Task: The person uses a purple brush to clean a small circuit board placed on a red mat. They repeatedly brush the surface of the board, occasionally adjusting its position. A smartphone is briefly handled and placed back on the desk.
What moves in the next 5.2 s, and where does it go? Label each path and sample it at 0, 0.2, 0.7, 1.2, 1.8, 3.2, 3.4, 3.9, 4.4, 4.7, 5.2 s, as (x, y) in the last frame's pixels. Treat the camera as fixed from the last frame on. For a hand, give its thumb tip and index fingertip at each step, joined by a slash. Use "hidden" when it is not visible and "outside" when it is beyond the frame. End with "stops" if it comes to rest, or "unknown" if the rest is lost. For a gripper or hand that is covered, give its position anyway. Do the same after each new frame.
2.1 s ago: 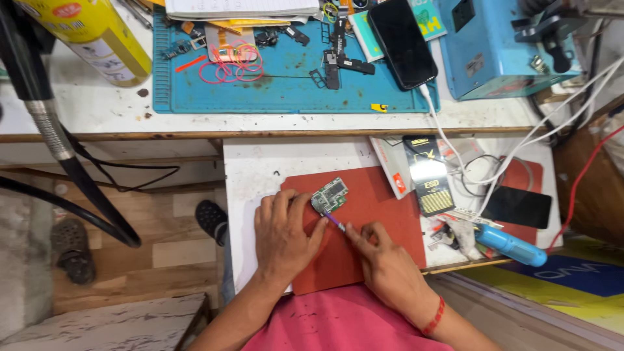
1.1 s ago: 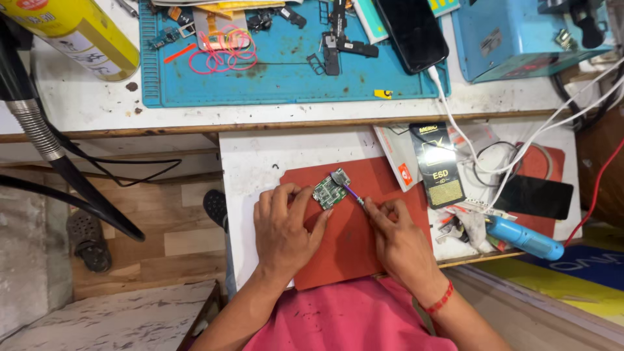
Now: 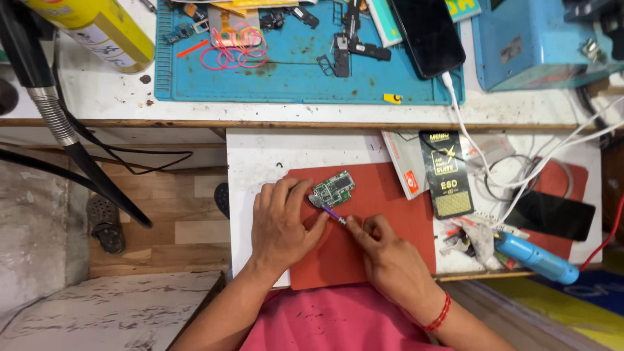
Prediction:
purple toothbrush: (335, 216) (342, 212) (337, 207) (335, 211) (341, 200) (346, 186) (351, 198) (353, 190) (340, 193) (358, 194) (356, 178)
small green circuit board: (332, 190) (334, 186) (334, 180) (332, 189) (329, 191) (333, 210) (333, 210) (331, 186) stops
left hand: (324, 214)/(308, 184) (326, 212)/(311, 184) (327, 208)/(313, 181) (324, 210)/(307, 184) (320, 211)/(305, 186) outside (371, 239)/(355, 196) (329, 212)/(313, 181) stops
right hand: (371, 239)/(348, 210) (377, 245)/(355, 210) (371, 240)/(353, 207) (363, 233)/(340, 201) (366, 228)/(346, 196) (368, 213)/(358, 192) (377, 230)/(355, 200) (381, 226)/(362, 196) (372, 226)/(350, 197) (380, 223)/(361, 192) (381, 211)/(358, 185)

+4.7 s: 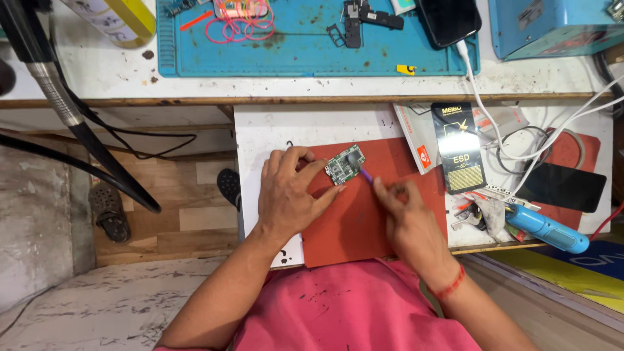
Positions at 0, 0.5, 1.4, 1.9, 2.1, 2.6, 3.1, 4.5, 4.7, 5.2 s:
purple toothbrush: (368, 176) (366, 160) (357, 160) (349, 186) (351, 173) (347, 173) (368, 161) (358, 171) (369, 162) (364, 167)
small green circuit board: (344, 165) (343, 166) (340, 170) (341, 177) (342, 170) (345, 166) stops
right hand: (390, 206)/(371, 174) (392, 194)/(369, 167) (385, 200)/(367, 174) (379, 210)/(356, 187) (383, 208)/(360, 179) (375, 205)/(355, 177) (387, 198)/(373, 168) (382, 205)/(365, 174) (396, 200)/(377, 170) (391, 208)/(373, 175)

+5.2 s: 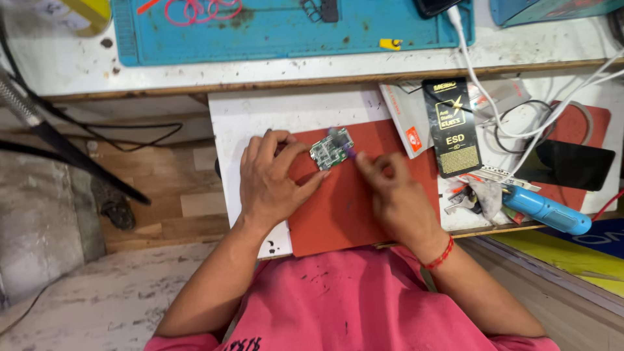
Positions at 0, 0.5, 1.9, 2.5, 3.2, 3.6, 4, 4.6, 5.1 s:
purple toothbrush: (351, 152) (338, 174) (345, 163) (349, 175) (332, 165) (349, 148) (349, 141) (341, 173) (352, 151)
left hand: (325, 177)/(307, 153) (324, 176)/(305, 150) (320, 181)/(302, 159) (321, 179)/(303, 155) (323, 171)/(304, 145) (324, 171)/(307, 146) (325, 171)/(306, 146) (324, 171)/(305, 139) (323, 178)/(308, 145)
right hand: (382, 193)/(360, 159) (379, 198)/(348, 171) (373, 193)/(350, 164) (377, 199)/(352, 171) (371, 190)/(341, 162) (378, 186)/(356, 156) (377, 178)/(356, 150) (369, 199)/(346, 168) (380, 191)/(362, 162)

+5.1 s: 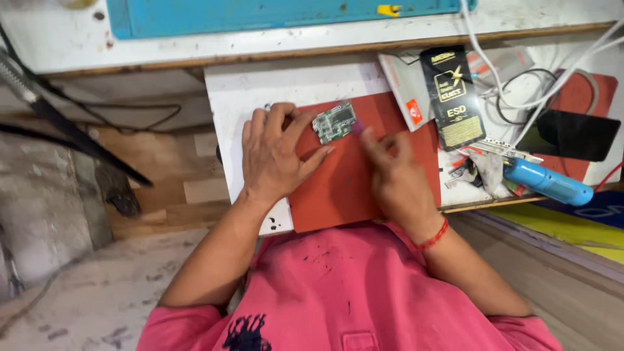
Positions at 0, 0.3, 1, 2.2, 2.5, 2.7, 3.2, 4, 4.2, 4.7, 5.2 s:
purple toothbrush: (358, 129) (340, 152) (349, 135) (356, 114) (353, 140) (364, 123) (333, 147) (351, 134) (348, 138) (344, 138) (354, 136)
left hand: (328, 157)/(313, 122) (331, 155)/(313, 134) (332, 157)/(312, 136) (325, 150)/(312, 123) (325, 148)/(314, 117) (326, 151)/(312, 113) (325, 152)/(309, 116) (325, 150)/(309, 116) (325, 153)/(310, 117) (326, 154)/(311, 120) (329, 155)/(309, 123)
right hand: (386, 171)/(369, 140) (374, 182)/(349, 150) (378, 169)/(358, 140) (378, 151)/(365, 123) (385, 177)/(365, 146) (387, 163)/(373, 132) (374, 171)/(343, 146) (385, 160)/(359, 134) (381, 158)/(354, 134) (379, 170)/(352, 142) (384, 175)/(364, 143)

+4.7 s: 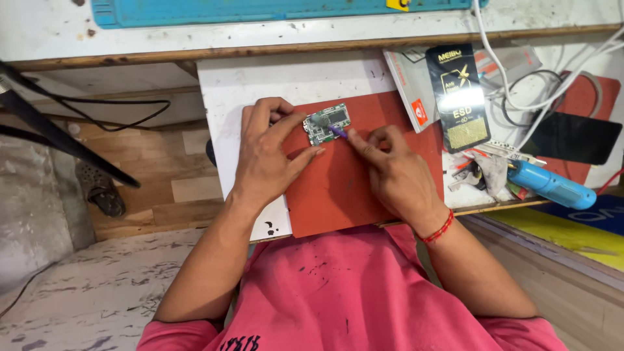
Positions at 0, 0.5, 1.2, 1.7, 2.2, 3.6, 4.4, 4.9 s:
purple toothbrush: (340, 133) (350, 130) (359, 124) (350, 121) (353, 122) (360, 129) (335, 142) (312, 165)
small green circuit board: (327, 124) (324, 117) (327, 121) (323, 126) (323, 126) (306, 127) (308, 125) (294, 130)
left hand: (321, 149)/(306, 113) (324, 151)/(304, 117) (323, 152)/(302, 121) (323, 155)/(301, 127) (323, 153)/(302, 125) (293, 154)/(282, 119) (309, 165)/(295, 138) (302, 179)/(317, 191)
right hand: (376, 166)/(349, 138) (381, 172)/(361, 138) (382, 164)/(366, 131) (375, 159)/(357, 130) (380, 159)/(366, 129) (403, 149)/(373, 128) (353, 164)/(343, 134) (321, 176)/(309, 159)

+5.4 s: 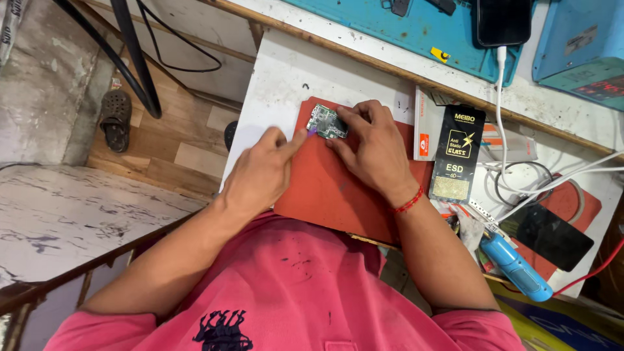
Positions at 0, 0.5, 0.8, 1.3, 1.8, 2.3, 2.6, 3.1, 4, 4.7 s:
purple toothbrush: (311, 132) (295, 135) (310, 130) (305, 129) (309, 121) (302, 121) (317, 144) (302, 143) (314, 131) (327, 139)
left hand: (290, 152)/(306, 128) (276, 172)/(286, 143) (302, 158)/(309, 130) (292, 164)/(301, 138) (291, 162)/(299, 138) (293, 154)/(306, 123) (291, 166)/(301, 137) (289, 170)/(297, 138) (297, 159)/(306, 130) (309, 164)/(320, 144)
right hand: (332, 143)/(341, 110) (335, 147)/(339, 117) (336, 149)/(338, 121) (341, 143)/(342, 121) (339, 138)/(343, 116) (340, 137)/(343, 115) (339, 139)/(343, 116) (336, 140)/(343, 118) (342, 142)/(345, 117) (398, 99)/(421, 70)

